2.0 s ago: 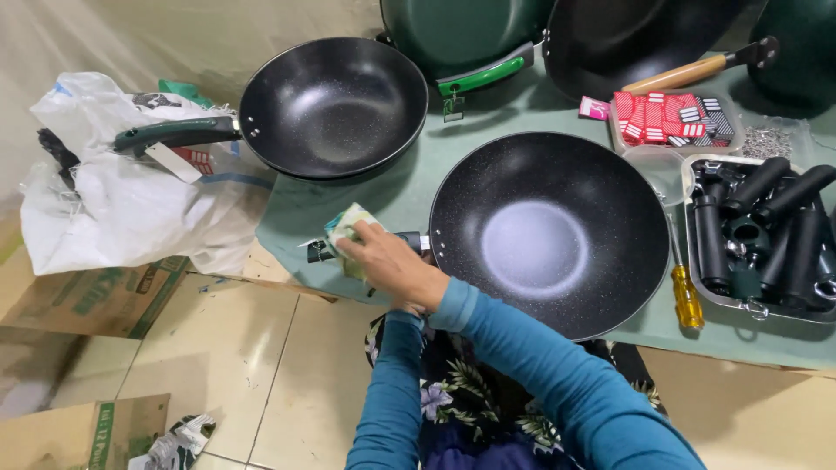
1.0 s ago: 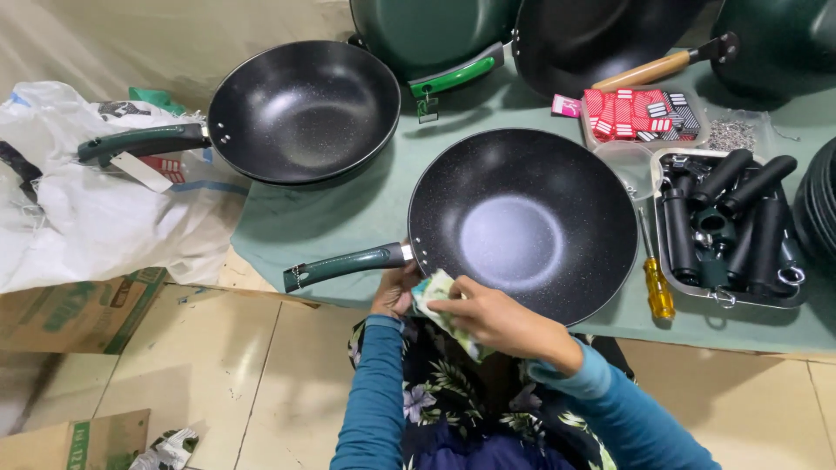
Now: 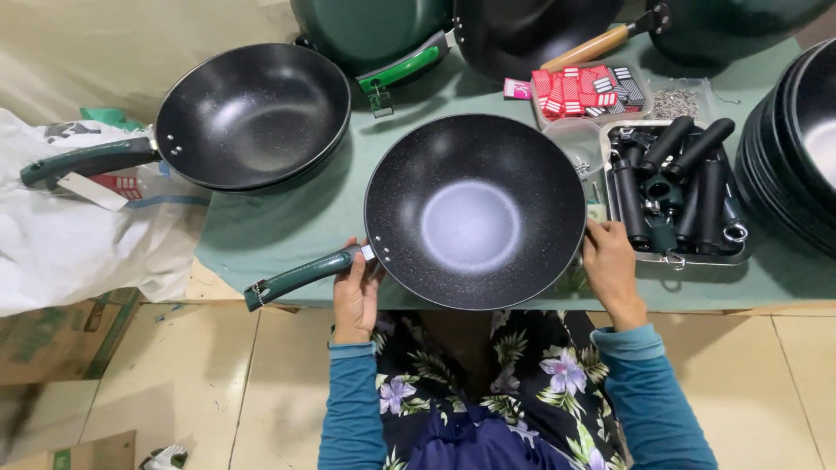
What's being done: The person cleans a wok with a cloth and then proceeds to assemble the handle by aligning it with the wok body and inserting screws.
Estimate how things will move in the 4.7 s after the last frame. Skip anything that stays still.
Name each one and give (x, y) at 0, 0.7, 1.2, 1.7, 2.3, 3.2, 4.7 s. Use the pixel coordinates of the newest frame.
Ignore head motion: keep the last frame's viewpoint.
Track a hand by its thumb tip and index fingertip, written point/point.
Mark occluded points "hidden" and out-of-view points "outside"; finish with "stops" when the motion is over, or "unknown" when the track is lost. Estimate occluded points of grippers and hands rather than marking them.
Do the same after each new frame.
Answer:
black speckled wok with dark green handle: (474, 211) (458, 216) (435, 195) (310, 113) (285, 104) (281, 116) (265, 119)
green and white patterned cloth: (583, 255) (586, 234) stops
handleless wok, green outside and black inside: (818, 134) hidden hidden hidden hidden hidden outside
left hand: (362, 252)/(355, 235) (338, 269)/(331, 250) (297, 266)/(283, 244) (271, 193)/(225, 199) (242, 173)/(212, 176) (250, 174)/(212, 181) (789, 182)/(777, 152)
right hand: (588, 238)/(581, 221) (540, 241)/(539, 235) (531, 228)/(524, 213) (399, 147)/(401, 135) (353, 117)/(361, 116) (353, 131)/(369, 107) outside

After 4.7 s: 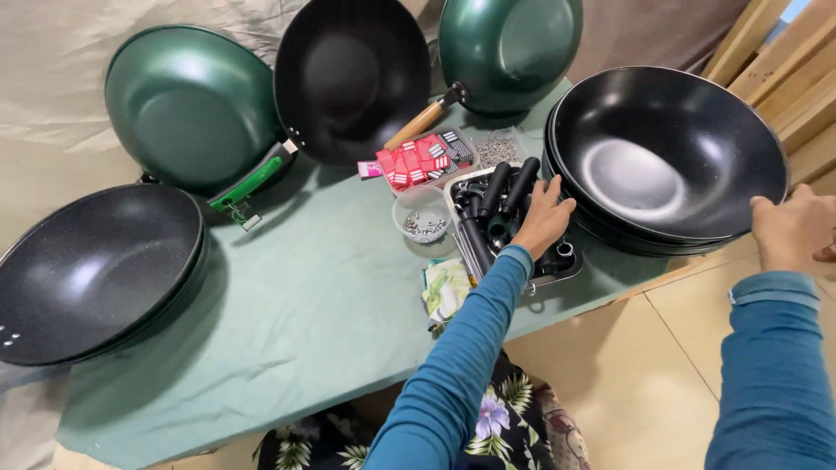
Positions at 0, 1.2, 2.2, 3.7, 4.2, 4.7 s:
handleless wok, green outside and black inside: (669, 151) (679, 114) (390, 215) (296, 326) (298, 299) (302, 297)
left hand: (569, 202)/(557, 178) (543, 178)/(537, 148) (385, 329)/(393, 320) (330, 409)/(339, 397) (268, 386)/(259, 378) (237, 373)/(235, 363)
right hand: (766, 197)/(792, 201) (783, 170)/(804, 156) (446, 202)/(442, 180) (247, 399)/(229, 395) (400, 299)/(409, 288) (396, 300)/(392, 310)

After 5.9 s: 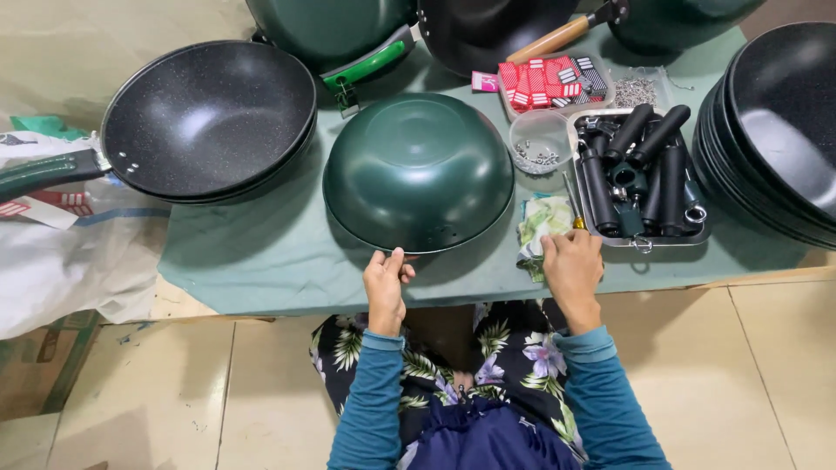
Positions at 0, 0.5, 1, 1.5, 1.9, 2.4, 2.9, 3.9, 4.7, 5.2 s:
green and white patterned cloth: (542, 231) (534, 232) (508, 239) (472, 257) (459, 262) (443, 267) (433, 270) (441, 270) stops
left hand: (397, 250)/(397, 249) (394, 250)/(393, 247) (392, 245)/(390, 241) (388, 239)/(385, 233) (388, 240)/(386, 236) (394, 250)/(393, 246) (396, 255)/(394, 253) (424, 284)/(407, 265) (526, 251)/(537, 246) (608, 224)/(617, 208)
right hand: (544, 237)/(553, 243) (529, 232)/(556, 192) (510, 233)/(521, 209) (494, 260)/(485, 240) (469, 279)/(458, 265) (451, 268)/(458, 256) (443, 267)/(455, 264) (456, 270)/(452, 262) (585, 255)/(580, 243) (615, 228)/(628, 211)

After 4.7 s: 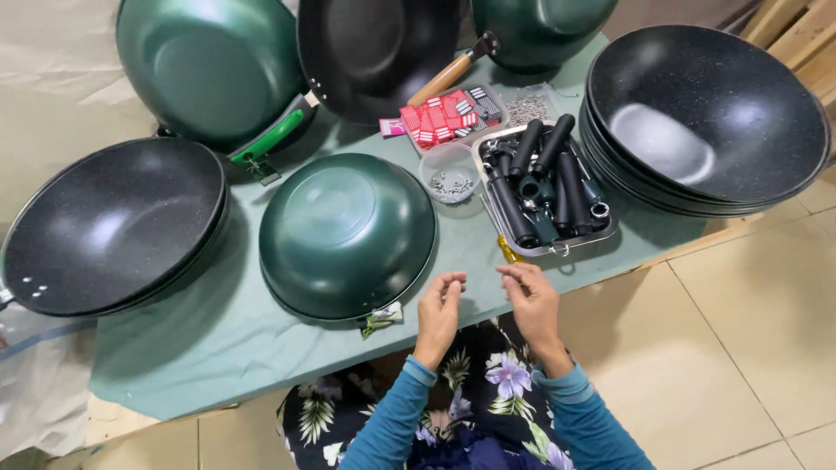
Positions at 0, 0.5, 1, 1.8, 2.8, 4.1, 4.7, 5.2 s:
black tubular handle: (553, 145) (553, 145) (553, 145) (553, 145) (553, 145) (549, 128) stops
left hand: (455, 285)/(464, 278) (523, 242)/(528, 225) (530, 246)/(533, 215) (529, 234)/(532, 215) (530, 234)/(530, 216) (532, 236)/(531, 216) (529, 238)/(531, 215) (527, 239)/(519, 228)
right hand: (507, 277)/(500, 267) (535, 242)/(543, 223) (548, 230)/(540, 220) (557, 228)/(569, 202) (545, 216)/(555, 196) (544, 164)/(546, 149) (535, 184)/(540, 179) (532, 228)/(551, 215)

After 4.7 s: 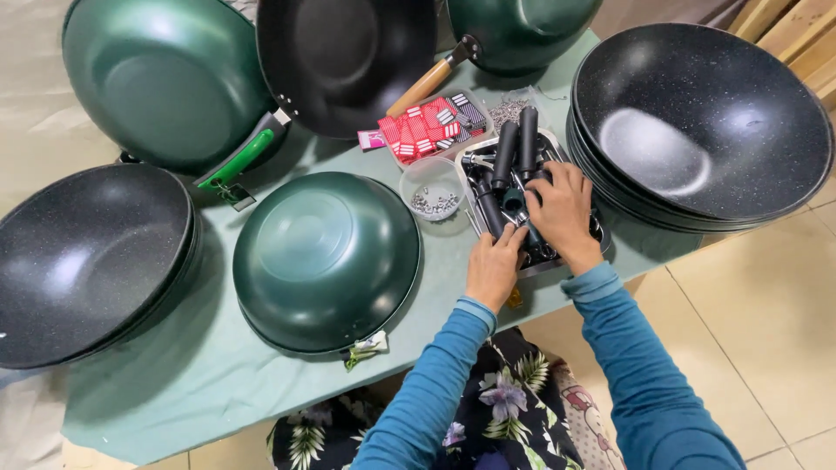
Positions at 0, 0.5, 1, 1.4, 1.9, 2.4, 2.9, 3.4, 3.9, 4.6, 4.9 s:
dark green handle collar: hidden hidden (538, 208) (541, 194) (534, 191) (540, 202) (527, 226) (527, 226) (527, 226) (527, 226) hidden
left hand: (523, 253)/(524, 229) (521, 254)/(512, 243) (517, 255)/(511, 243) (516, 255)/(510, 242) (515, 256)/(511, 241) (515, 256)/(511, 242) (511, 255)/(510, 240) (509, 256)/(508, 237) (508, 258)/(510, 241) (510, 266)/(514, 248) (512, 266)/(515, 248)
right hand: (527, 194)/(532, 190) (526, 241)/(546, 225) (525, 212)/(551, 203) (527, 198)/(548, 189) (518, 194)/(538, 189) (527, 201)/(533, 186) (554, 228)/(556, 211) (533, 244)/(533, 225) (554, 230)/(551, 224) (545, 221)/(545, 212) (514, 179)/(509, 170)

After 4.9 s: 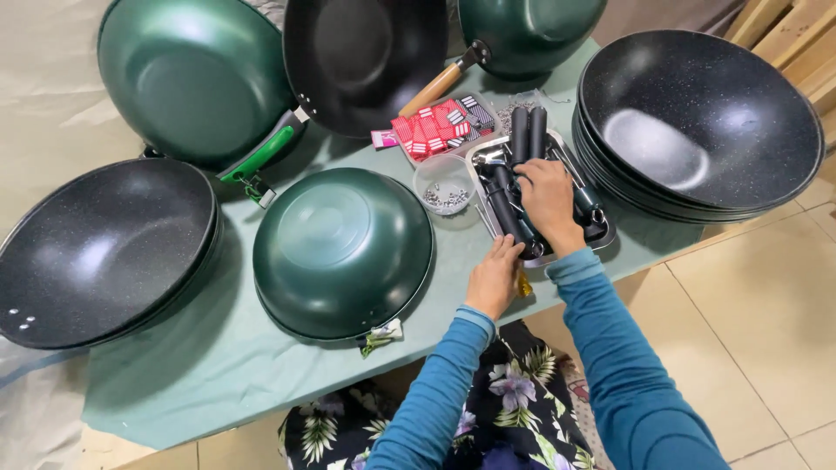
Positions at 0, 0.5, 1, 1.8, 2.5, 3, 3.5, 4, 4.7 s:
shiny metal handle bracket: hidden hidden (491, 154) (373, 211) (330, 230) (327, 234) (335, 239) stops
left hand: (518, 262)/(521, 245) (516, 265)/(515, 242) (507, 261)/(506, 240) (336, 262)/(331, 241) (318, 270)/(310, 248) (314, 272)/(306, 250) (420, 240)/(426, 226) (442, 232)/(443, 209) (445, 235)/(445, 225)
right hand: (520, 178)/(515, 170) (494, 175)/(482, 155) (496, 162)/(495, 152) (356, 223)/(365, 212) (333, 249)/(315, 240) (349, 242)/(326, 226) (467, 189)/(443, 187) (446, 197)/(435, 181) (437, 197)/(433, 190)

